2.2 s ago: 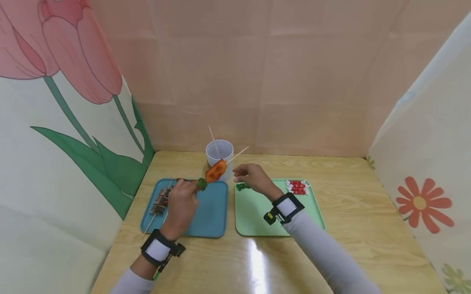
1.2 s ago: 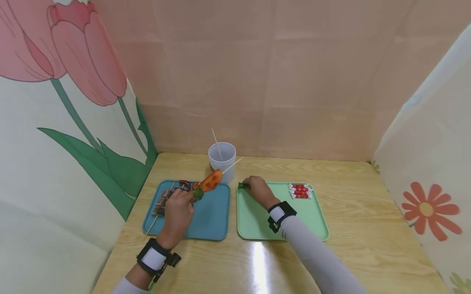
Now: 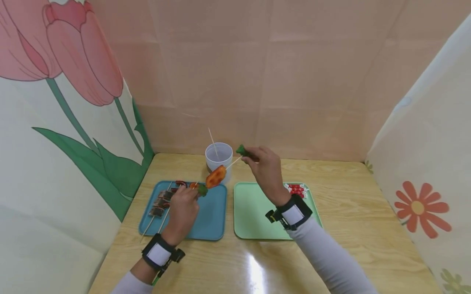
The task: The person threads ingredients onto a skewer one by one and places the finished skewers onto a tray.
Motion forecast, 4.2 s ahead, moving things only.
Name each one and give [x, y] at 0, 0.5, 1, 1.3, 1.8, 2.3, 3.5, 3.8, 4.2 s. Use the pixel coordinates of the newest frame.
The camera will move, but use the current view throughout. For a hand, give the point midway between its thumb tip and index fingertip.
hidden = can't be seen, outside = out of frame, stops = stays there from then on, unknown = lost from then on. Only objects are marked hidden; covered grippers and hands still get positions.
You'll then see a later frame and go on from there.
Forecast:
wooden skewer with green pepper: [205, 188] [205, 187] [205, 188] [204, 190] [201, 207] [187, 214] stops
orange chicken wing: [216, 176] [216, 176] [216, 178] [214, 180] [206, 197] [192, 207] stops
green pepper piece: [242, 151] [237, 154] [228, 163] [226, 165] [217, 184] [202, 198] stops
left hand: [209, 194] [207, 196] [209, 194] [207, 199] [207, 218] [195, 226] [196, 225] [192, 219] unknown
right hand: [254, 154] [249, 159] [241, 167] [239, 169] [235, 185] [238, 206] [238, 205] [241, 197] unknown

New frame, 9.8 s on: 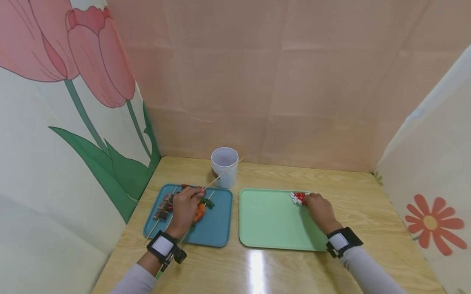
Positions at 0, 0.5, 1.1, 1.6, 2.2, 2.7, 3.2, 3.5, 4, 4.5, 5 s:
thin wooden skewer: [219, 177] [225, 184] [234, 181] [234, 181] [233, 181] [232, 179] [240, 177] [238, 178] [229, 177] stops
red and white crab stick: [303, 203] [279, 169] [268, 165] [267, 164] [266, 164] [261, 163] [238, 175] [235, 176] [224, 178] stops
left hand: [215, 191] [223, 191] [226, 191] [226, 191] [226, 192] [226, 190] [229, 189] [225, 189] [219, 186] stops
right hand: [319, 203] [291, 171] [280, 165] [279, 165] [277, 165] [273, 164] [250, 176] [259, 178] [313, 198] [315, 203] [316, 205]

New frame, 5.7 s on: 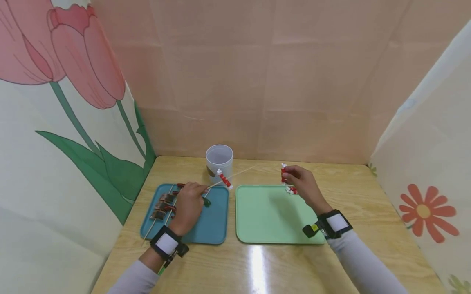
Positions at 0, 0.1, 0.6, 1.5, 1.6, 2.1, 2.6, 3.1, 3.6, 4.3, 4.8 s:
thin wooden skewer: [227, 179] [230, 181] [236, 181] [235, 181] [235, 181] [236, 179] [238, 179] [236, 177] [235, 174] [222, 176] [221, 176]
red and white crab stick: [284, 173] [280, 171] [270, 168] [270, 167] [270, 167] [265, 168] [253, 173] [250, 168] [237, 173] [223, 177] [221, 176]
right hand: [295, 172] [292, 169] [281, 167] [282, 164] [282, 164] [276, 167] [265, 170] [262, 169] [265, 176] [314, 194] [312, 194]

